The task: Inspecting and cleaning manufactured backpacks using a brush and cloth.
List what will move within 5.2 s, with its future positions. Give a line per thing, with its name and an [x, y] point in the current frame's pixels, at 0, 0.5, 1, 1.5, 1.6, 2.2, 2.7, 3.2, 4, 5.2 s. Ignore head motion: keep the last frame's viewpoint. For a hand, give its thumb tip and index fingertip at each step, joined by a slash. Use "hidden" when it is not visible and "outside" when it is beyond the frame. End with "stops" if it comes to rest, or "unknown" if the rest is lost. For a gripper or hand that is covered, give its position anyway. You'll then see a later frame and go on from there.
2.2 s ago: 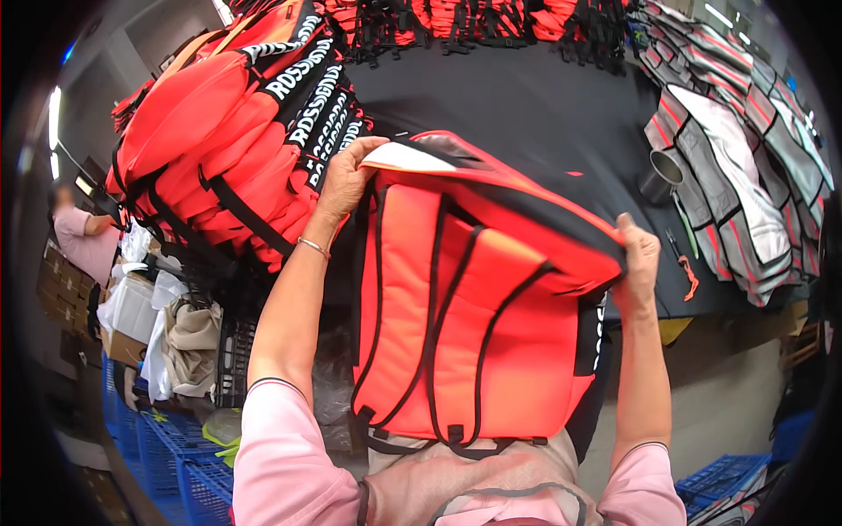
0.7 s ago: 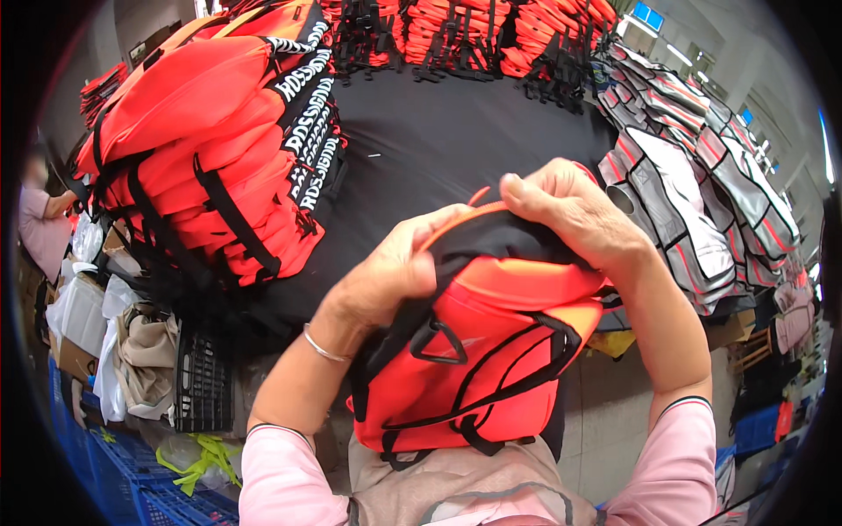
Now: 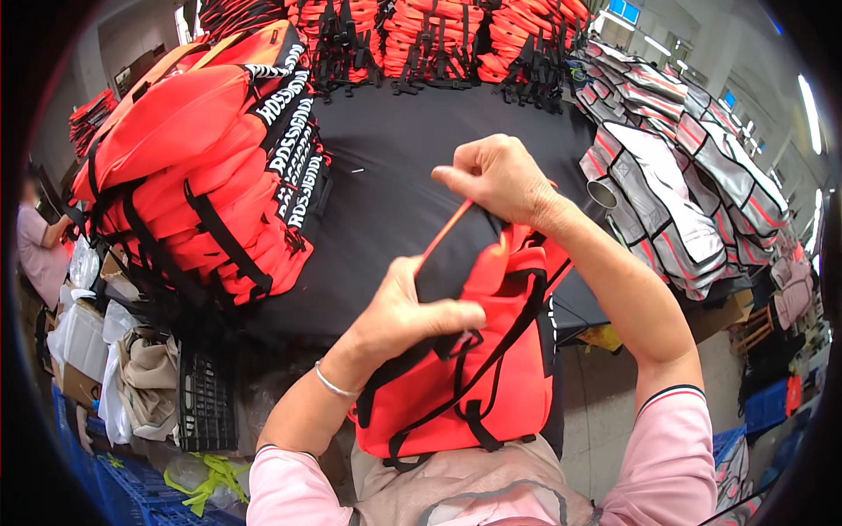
red and black Rossignol Hero backpack: [467, 345] [479, 345] [488, 333] [490, 330] [491, 332] [463, 306] [450, 311] [467, 276] [459, 305] [455, 321]
left hand: [484, 314]/[485, 281] [480, 315]/[490, 278] [463, 321]/[480, 263] [460, 308]/[472, 260] [469, 314]/[484, 264] [381, 230]/[363, 188] [349, 207]/[366, 231] [366, 167]/[360, 150] [406, 164]/[412, 154] [495, 250]/[477, 213]
right hand: [440, 170]/[473, 182] [438, 176]/[476, 190] [449, 175]/[481, 193] [448, 170]/[468, 192] [435, 183]/[463, 204] [528, 207]/[528, 171] [549, 198]/[566, 213] [527, 117]/[533, 118] [432, 201]/[421, 165] [598, 279]/[603, 271]

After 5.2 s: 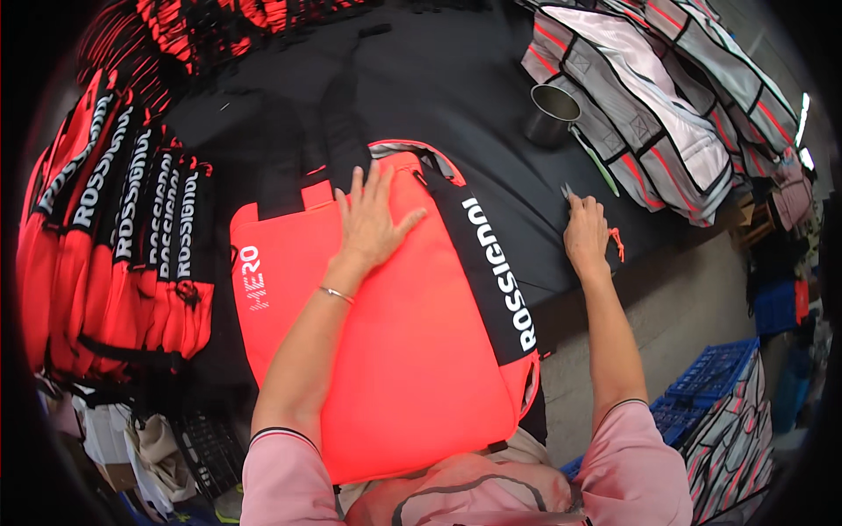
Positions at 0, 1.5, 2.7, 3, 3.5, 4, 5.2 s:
red and black Rossignol Hero backpack: [388, 316] [383, 346] [380, 349] [378, 344] [384, 340] stops
black thread snips with orange cord: [572, 201] [419, 191] [395, 232] [405, 180] [391, 210] [387, 214] [371, 235]
left hand: [418, 211]/[385, 169] [395, 233]/[390, 230] [372, 236]/[369, 239] [490, 366]/[475, 363] [355, 239]/[351, 229] [360, 236]/[356, 233] [352, 241]/[347, 243]
right hand: [571, 213]/[576, 200] [417, 224]/[417, 186] [403, 233]/[406, 219] [404, 191]/[413, 173] [383, 209]/[389, 196] [385, 214]/[388, 200] [382, 238]/[390, 224]

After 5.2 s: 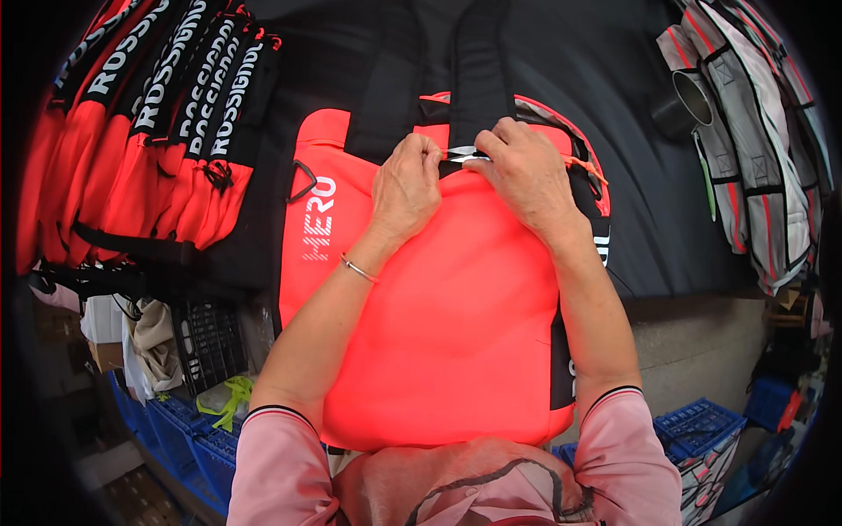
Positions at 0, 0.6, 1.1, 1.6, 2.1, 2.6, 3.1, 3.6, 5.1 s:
black thread snips with orange cord: [470, 155] [484, 152] [481, 177] [450, 199] [448, 195] [443, 193] [441, 193] [448, 177] [422, 172]
left hand: [435, 154]/[429, 155] [442, 222]/[434, 230] [362, 197]/[360, 195] [385, 178]/[375, 175] [391, 157]/[378, 154] [386, 153]/[378, 153] [396, 160]/[391, 156] [386, 171]/[383, 164] [394, 170]/[387, 164]
right hand: [473, 162]/[489, 150] [477, 164]/[495, 149] [470, 185]/[481, 166] [459, 197]/[457, 187] [458, 194]/[456, 182] [456, 190]/[454, 181] [455, 190]/[449, 181] [443, 189]/[450, 173] [423, 175]/[439, 165]

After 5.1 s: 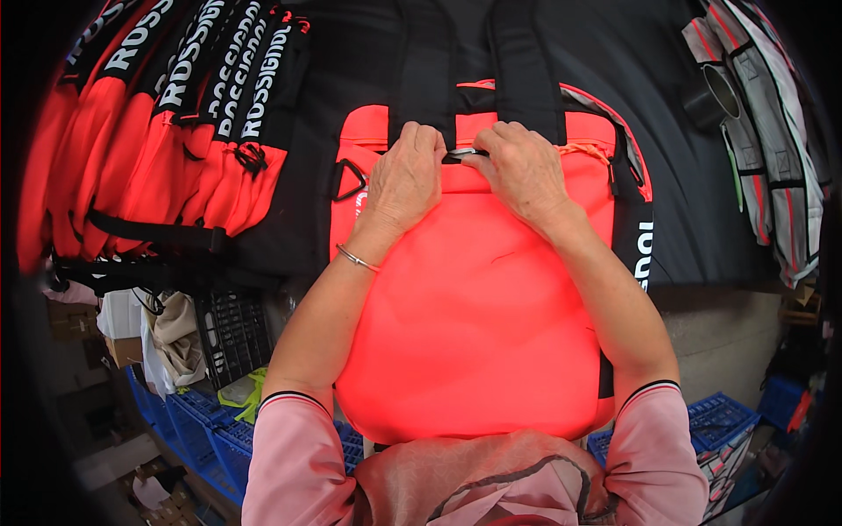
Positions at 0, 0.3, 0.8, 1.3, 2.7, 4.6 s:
red and black Rossignol Hero backpack: [483, 272] [484, 273] [484, 272] [485, 275] [472, 288] [467, 282]
black thread snips with orange cord: [468, 155] [463, 155] [466, 153] [459, 153] [429, 159] [423, 127]
left hand: [439, 153]/[432, 147] [438, 153]/[433, 147] [433, 196]/[424, 203] [425, 184]/[420, 193] [364, 193]/[371, 161] [367, 198]/[377, 157]
right hand: [469, 159]/[485, 148] [463, 157]/[477, 146] [466, 157]/[481, 147] [459, 156]/[469, 143] [425, 168]/[446, 151] [419, 137]/[441, 127]

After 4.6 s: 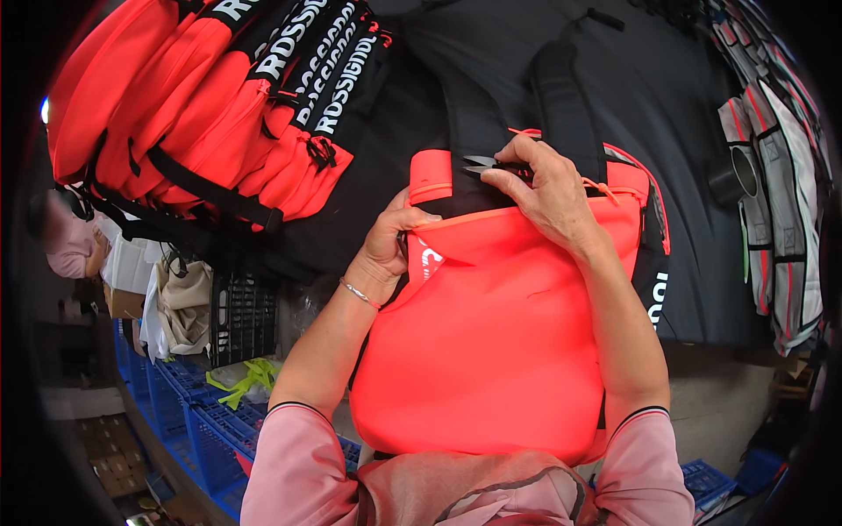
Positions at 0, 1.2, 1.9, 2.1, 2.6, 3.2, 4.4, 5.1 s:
red and black Rossignol Hero backpack: [503, 309] [503, 285] [490, 291] [489, 301] [506, 286] [498, 321] [527, 312] [523, 306]
black thread snips with orange cord: [493, 166] [629, 158] [638, 160] [629, 148] [636, 119] [628, 192] [595, 302] [568, 351]
left hand: [426, 217]/[439, 182] [535, 225]/[535, 173] [405, 249]/[391, 219] [416, 259]/[399, 240] [420, 249]/[392, 224] [586, 32]/[531, 43] [540, 352]/[539, 327] [535, 349]/[541, 332]
right hand: [488, 174]/[508, 169] [614, 143]/[618, 153] [622, 141]/[622, 164] [625, 134]/[623, 144] [617, 84]/[615, 86] [604, 191]/[601, 178] [578, 309]/[569, 313] [563, 359]/[572, 346]

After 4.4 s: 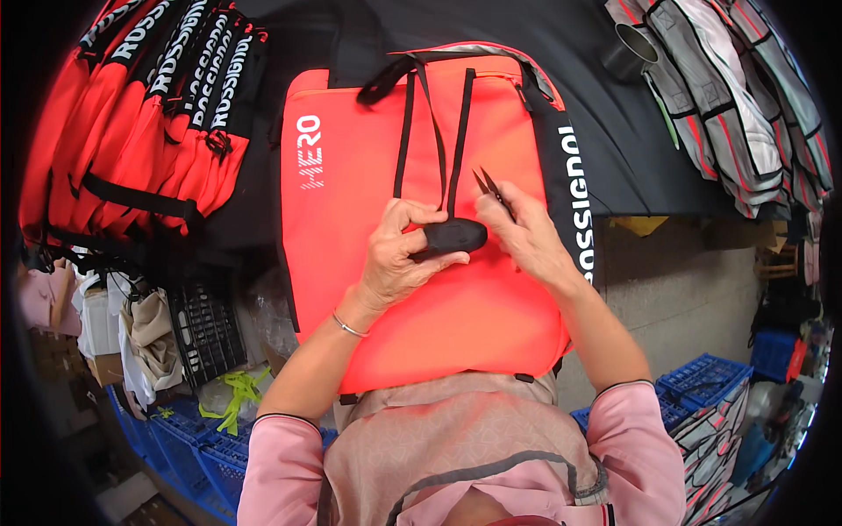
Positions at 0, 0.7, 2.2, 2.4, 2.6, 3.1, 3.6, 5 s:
red and black Rossignol Hero backpack: [428, 224] [424, 220] [424, 225] [419, 235] [421, 235] [414, 233] [414, 241] [417, 240]
black thread snips with orange cord: [495, 193] [485, 250] [559, 247] [541, 253] [489, 276] [469, 268] [479, 279] [453, 303]
left hand: [459, 261]/[446, 235] [455, 261]/[451, 240] [409, 341]/[421, 328] [398, 362]/[401, 352] [410, 374]/[395, 372] [433, 353]/[425, 317] [443, 346]/[435, 314] [445, 340]/[438, 312]
right hand: [476, 203]/[474, 214] [482, 260]/[489, 245] [535, 248]/[542, 230] [515, 264]/[521, 245] [475, 290]/[480, 288] [438, 285]/[453, 289] [456, 290]/[469, 274] [453, 310]/[463, 296]

